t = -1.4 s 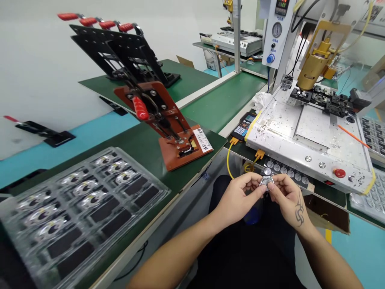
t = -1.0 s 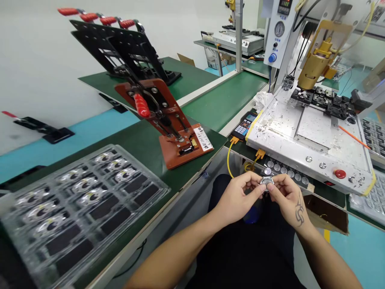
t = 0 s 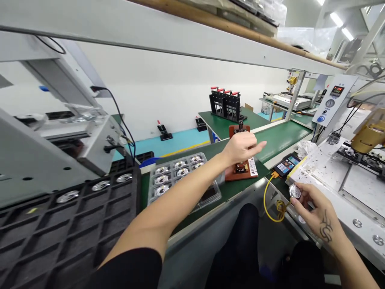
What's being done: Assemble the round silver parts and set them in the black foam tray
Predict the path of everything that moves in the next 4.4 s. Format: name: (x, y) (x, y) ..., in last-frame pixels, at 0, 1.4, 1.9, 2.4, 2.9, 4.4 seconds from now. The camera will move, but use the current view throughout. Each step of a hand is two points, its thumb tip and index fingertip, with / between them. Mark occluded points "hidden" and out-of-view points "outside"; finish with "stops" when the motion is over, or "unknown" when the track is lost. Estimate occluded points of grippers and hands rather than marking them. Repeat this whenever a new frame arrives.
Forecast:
round silver part: (295, 191) (241, 167) stops
round silver part: (240, 168) (209, 165) (203, 163) (215, 171) (238, 183) (52, 201)
red-handled press lever: (242, 140) (240, 113) (240, 112) (238, 139) (243, 139) (243, 139)
left hand: (267, 142)/(248, 151) (214, 169)/(215, 163) (203, 172)/(204, 161) (214, 179)/(218, 168) (235, 189)/(241, 177) (104, 184)/(102, 183)
right hand: (293, 198)/(293, 186) (238, 170)/(237, 164) (255, 106)/(246, 116) (243, 144)/(235, 148) (244, 179)/(239, 179) (263, 224)/(263, 220)

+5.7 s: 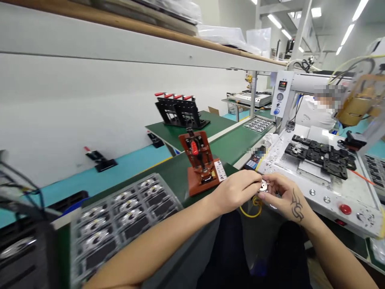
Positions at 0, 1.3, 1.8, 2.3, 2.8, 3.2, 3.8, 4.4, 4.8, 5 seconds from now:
round silver part: (263, 185) (302, 146) (295, 146) (301, 145) (301, 145) (301, 145) (301, 145) hidden hidden hidden
round silver part: (297, 149) (291, 130) (273, 146) (268, 178) (273, 206) (272, 207) (274, 205) (274, 208) stops
small silver disc: hidden hidden hidden hidden hidden hidden (295, 219) (290, 221) (290, 224) (287, 225)
left hand: (258, 188)/(262, 190) (297, 141)/(296, 133) (276, 156)/(275, 144) (267, 187)/(267, 174) (272, 218)/(273, 207) (272, 218)/(272, 208) (275, 218)/(276, 207) (278, 219)/(276, 207) (274, 213)/(278, 208) (273, 214)/(278, 209)
right hand: (259, 195)/(259, 182) (295, 152)/(298, 149) (291, 149)/(293, 150) (367, 201)/(371, 204) (289, 211)/(283, 206) (278, 208)/(273, 203) (294, 220)/(290, 220) (290, 216)/(293, 221) (292, 219)/(294, 228) (290, 221)/(292, 230)

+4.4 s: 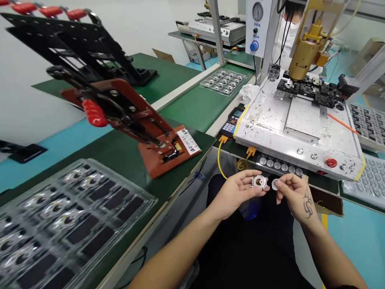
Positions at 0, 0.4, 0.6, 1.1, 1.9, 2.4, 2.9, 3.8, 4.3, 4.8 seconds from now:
round silver part: (259, 182) (258, 186) (258, 187) (257, 189) (257, 190) (257, 190) (249, 183) (229, 187) (213, 160) (185, 147)
small silver disc: (276, 185) (276, 187) (273, 189) (261, 190) (260, 191) hidden hidden hidden hidden hidden
red-handled press lever: (94, 112) (94, 112) (94, 112) (94, 112) (94, 112) (94, 112) (94, 112) (94, 112) (109, 114) (5, 24)
left hand: (264, 189)/(261, 174) (260, 185)/(263, 176) (258, 187)/(263, 177) (258, 188)/(264, 177) (261, 191)/(266, 180) (258, 194)/(263, 178) (254, 183)/(253, 181) (238, 182)/(238, 181) (142, 119)/(132, 140) unknown
right hand: (276, 181)/(279, 183) (279, 184)/(280, 190) (276, 186)/(278, 192) (266, 186)/(269, 192) (264, 187)/(268, 193) (261, 188)/(266, 185) (253, 181)/(255, 181) (240, 191)/(233, 174) (226, 164)/(225, 146) (194, 153)/(195, 142)

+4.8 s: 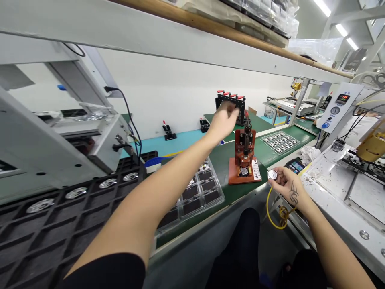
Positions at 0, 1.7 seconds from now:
round silver part: (244, 171) (218, 171)
round silver part: (273, 174) (239, 170)
right hand: (270, 180)/(271, 173) (254, 102)/(242, 104)

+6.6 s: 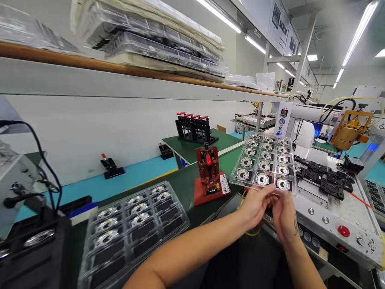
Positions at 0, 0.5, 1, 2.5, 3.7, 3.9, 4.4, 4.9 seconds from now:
round silver part: hidden hidden hidden (145, 238) (135, 212) (191, 197) (274, 195) (333, 194)
partly filled clear plastic tray: (132, 229) (132, 229) (130, 223) (142, 241) (204, 202) stops
full clear plastic tray: (265, 163) (260, 206) (254, 254) hidden hidden hidden hidden hidden
left hand: (277, 185)/(276, 180) (208, 248)/(208, 246) (141, 243)/(143, 242) (159, 286)/(158, 287) (146, 213)/(142, 214) (193, 199)/(196, 200) (270, 200)/(272, 204) (294, 172)/(295, 167)

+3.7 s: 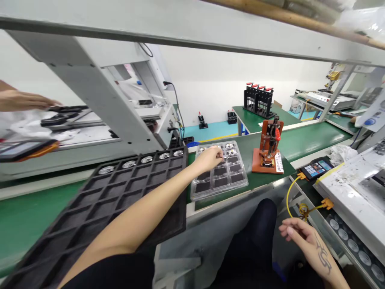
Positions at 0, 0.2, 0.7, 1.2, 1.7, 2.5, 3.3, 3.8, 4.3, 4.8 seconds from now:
round silver part: hidden hidden outside outside outside (376, 184) (375, 276) (375, 283) (383, 277) (380, 253)
round silver part: (219, 157) (262, 164) (376, 211) outside outside outside outside outside hidden hidden
left hand: (223, 159)/(221, 159) (260, 165)/(262, 167) (354, 208)/(355, 215) outside outside (362, 196)/(365, 181) (358, 287)/(373, 283) outside (366, 285)/(378, 279) (372, 271)/(361, 247)
right hand: (287, 227)/(281, 223) (308, 205)/(295, 204) (349, 214)/(352, 204) outside outside outside outside/(384, 282) outside/(375, 276) outside outside

